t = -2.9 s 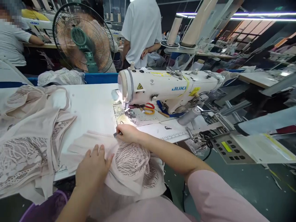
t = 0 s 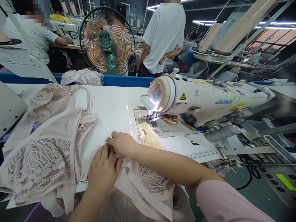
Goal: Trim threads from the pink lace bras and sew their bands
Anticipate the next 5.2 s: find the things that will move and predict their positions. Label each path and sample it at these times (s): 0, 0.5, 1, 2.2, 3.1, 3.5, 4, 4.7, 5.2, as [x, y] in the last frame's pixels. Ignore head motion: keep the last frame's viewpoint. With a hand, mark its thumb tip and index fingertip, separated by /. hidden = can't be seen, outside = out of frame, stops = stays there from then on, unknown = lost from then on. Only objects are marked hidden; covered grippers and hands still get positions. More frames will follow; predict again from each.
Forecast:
small metal thread snips: [108, 142] [116, 140] [113, 142] [116, 142] [122, 143] [126, 140] [120, 141] [122, 144] [129, 144]
left hand: [119, 157]/[112, 145] [120, 156]/[112, 144] [120, 157]/[117, 146] [123, 160]/[120, 146] [122, 159]/[121, 146] [121, 159]/[119, 146] [126, 159]/[123, 146] [126, 160]/[125, 148] [125, 160]/[126, 147]
right hand: [113, 146]/[110, 144] [123, 145]/[118, 144] [119, 148]/[116, 145] [121, 147]/[117, 144] [126, 146]/[124, 146] [132, 143]/[129, 143] [125, 145]/[122, 144] [129, 147]/[126, 147] [138, 149]/[134, 149]

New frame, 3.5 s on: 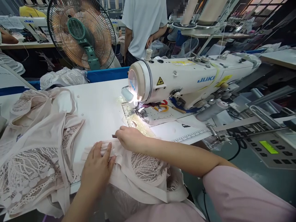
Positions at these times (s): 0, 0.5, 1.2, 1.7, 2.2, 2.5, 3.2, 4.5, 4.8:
small metal thread snips: [115, 136] [109, 138] [112, 141] [119, 139] [119, 139] [109, 138] [108, 139] [119, 138] [118, 139]
left hand: [112, 155]/[109, 143] [117, 154]/[113, 142] [117, 155]/[116, 144] [117, 155]/[117, 143] [113, 150]/[107, 141] [117, 153]/[114, 141] [116, 153]/[115, 142] [123, 152]/[121, 141] [124, 153]/[121, 142]
right hand: [120, 138]/[119, 138] [115, 141]/[112, 140] [119, 143]/[117, 143] [128, 143]/[125, 144] [122, 140]/[123, 142] [117, 141]/[114, 141] [114, 141]/[113, 141] [123, 139]/[123, 140] [124, 141]/[123, 141]

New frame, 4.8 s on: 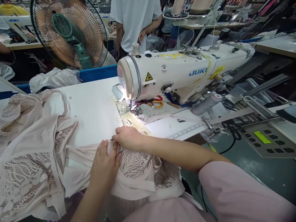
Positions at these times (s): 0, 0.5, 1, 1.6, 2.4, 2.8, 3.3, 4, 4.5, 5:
pink lace bra: [129, 169] [130, 168] [126, 164] [129, 168] [129, 167] [130, 167] [130, 167] [130, 166] [130, 168] [136, 158]
small metal thread snips: [113, 139] [120, 139] [124, 132] [119, 135] [120, 136] [126, 135] [119, 136] [122, 136] [127, 136] [128, 140]
left hand: [118, 153]/[116, 142] [118, 152]/[117, 142] [112, 149]/[113, 140] [122, 150]/[118, 140] [123, 150]/[119, 139] [123, 149]/[119, 139] [122, 149]/[119, 139] [123, 149]/[119, 139] [123, 149]/[119, 138] [113, 149]/[116, 140]
right hand: [119, 141]/[118, 141] [127, 140]/[126, 142] [127, 134]/[128, 136] [123, 137]/[124, 139] [125, 138]/[125, 139] [131, 137]/[130, 139] [124, 138]/[125, 139] [128, 138]/[127, 139] [136, 137]/[134, 139] [131, 143]/[132, 143]

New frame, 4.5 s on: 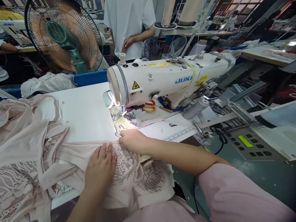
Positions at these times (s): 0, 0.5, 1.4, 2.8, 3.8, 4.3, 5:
pink lace bra: [121, 174] [128, 163] [122, 174] [123, 173] [126, 175] [126, 173] [129, 171]
small metal thread snips: [120, 141] [120, 145] [113, 142] [116, 141] [123, 139] [134, 134] [127, 136]
left hand: [115, 154]/[112, 143] [106, 154]/[109, 145] [122, 156]/[117, 144] [122, 156]/[118, 144] [131, 157]/[123, 142] [130, 156]/[123, 142] [135, 156]/[130, 140]
right hand: [128, 142]/[127, 144] [123, 148]/[124, 148] [119, 144]/[118, 143] [123, 141]/[122, 143] [129, 140]/[128, 141] [139, 136]/[138, 137] [133, 138]/[131, 139]

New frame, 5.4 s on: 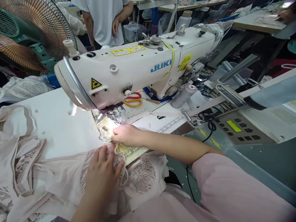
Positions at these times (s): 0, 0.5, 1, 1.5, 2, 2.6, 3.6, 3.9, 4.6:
pink lace bra: [116, 179] [116, 178] [114, 180] [114, 180] [113, 181] [113, 181] [114, 172] [114, 170] [103, 184]
small metal thread snips: [112, 140] [117, 137] [114, 138] [114, 139] [112, 139] [105, 142] [91, 136] [89, 147] [92, 133]
right hand: [118, 140]/[117, 141] [124, 136]/[123, 138] [120, 138]/[120, 138] [120, 138]/[119, 140] [118, 139]/[118, 140] [115, 144]/[109, 142] [99, 140]/[100, 144] [92, 149]/[95, 149] [95, 138]/[96, 138]

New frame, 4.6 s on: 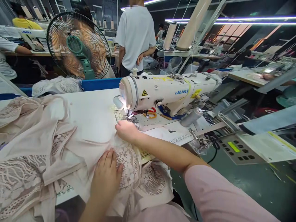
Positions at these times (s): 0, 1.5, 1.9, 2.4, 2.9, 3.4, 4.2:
pink lace bra: [121, 174] [122, 171] [124, 173] [126, 176] [133, 169] [138, 163] [135, 168]
small metal thread snips: [117, 128] [167, 115] hidden hidden hidden hidden hidden
left hand: [121, 163]/[115, 152] [94, 141]/[92, 136] [99, 142]/[95, 134] [108, 134]/[105, 132] unknown
right hand: [119, 133]/[118, 134] [166, 117]/[164, 115] [136, 159]/[131, 150] [150, 182]/[142, 172] unknown

